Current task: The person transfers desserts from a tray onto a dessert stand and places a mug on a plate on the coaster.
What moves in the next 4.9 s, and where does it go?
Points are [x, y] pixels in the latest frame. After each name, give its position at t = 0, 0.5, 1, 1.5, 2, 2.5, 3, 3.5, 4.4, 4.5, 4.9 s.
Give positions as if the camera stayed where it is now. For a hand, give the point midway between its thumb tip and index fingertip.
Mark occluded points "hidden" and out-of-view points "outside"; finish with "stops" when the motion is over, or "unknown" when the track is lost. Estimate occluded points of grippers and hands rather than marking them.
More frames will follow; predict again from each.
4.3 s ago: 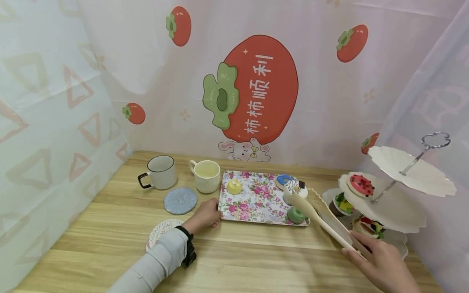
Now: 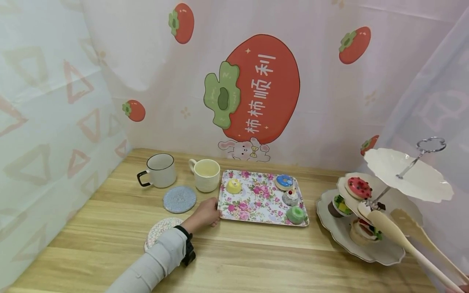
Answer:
wooden tongs: hidden hidden [382, 223] [352, 216] [326, 212] [299, 210] [277, 209] [266, 201] [252, 195] stops

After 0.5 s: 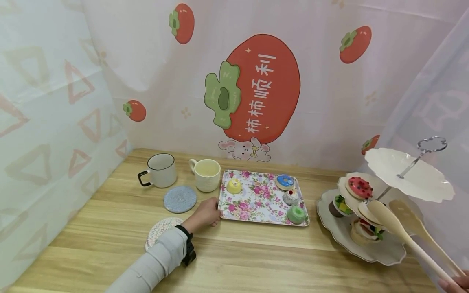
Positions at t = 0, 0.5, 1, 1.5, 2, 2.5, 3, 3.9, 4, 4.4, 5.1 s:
wooden tongs: hidden [383, 223] [353, 216] [327, 212] [299, 210] [277, 209] [266, 201] [252, 195] stops

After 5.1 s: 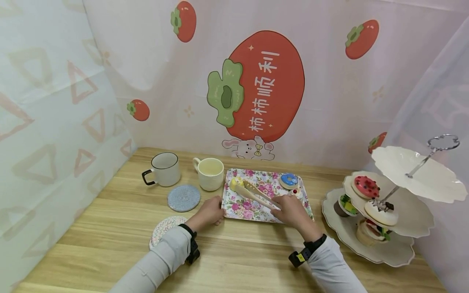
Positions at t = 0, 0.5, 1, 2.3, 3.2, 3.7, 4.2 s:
wooden tongs: [255, 195] [254, 196] [257, 197] [263, 205] [268, 207] [272, 207] [272, 207]
small yellow cake: [237, 184] [234, 184] [237, 185] [242, 194] stops
right hand: [268, 207] [267, 209] [271, 211] [276, 217] [281, 221] [286, 221] [286, 220]

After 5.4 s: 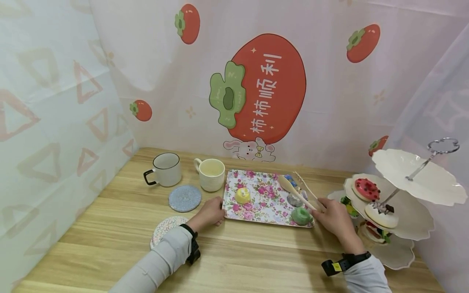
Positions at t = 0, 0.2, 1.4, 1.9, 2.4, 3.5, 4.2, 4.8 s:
wooden tongs: [302, 191] [302, 191] [303, 191] [303, 191] [303, 192] [301, 190] [306, 199] [319, 209]
blue iced donut: [289, 181] [289, 181] [292, 181] [292, 181] [292, 181] [290, 179] [291, 183] [298, 189]
right hand: [313, 207] [314, 206] [314, 210] [315, 212] [314, 214] [314, 213] [321, 217] [337, 231]

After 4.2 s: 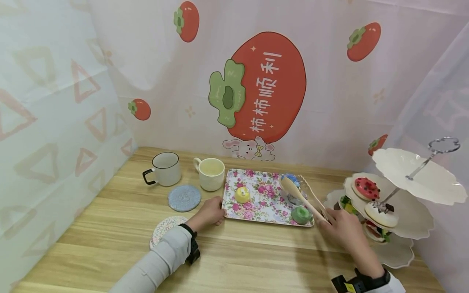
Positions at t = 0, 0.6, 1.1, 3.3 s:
wooden tongs: [306, 199] [319, 209] [342, 214] hidden
blue iced donut: [291, 182] [299, 188] [318, 187] hidden
right hand: [321, 216] [337, 231] [364, 239] unknown

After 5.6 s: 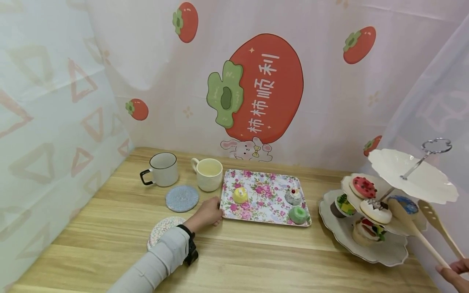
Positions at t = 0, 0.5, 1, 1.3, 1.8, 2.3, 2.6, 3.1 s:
wooden tongs: hidden hidden [391, 230] [368, 225] [340, 221] [325, 228] [320, 229] [318, 229]

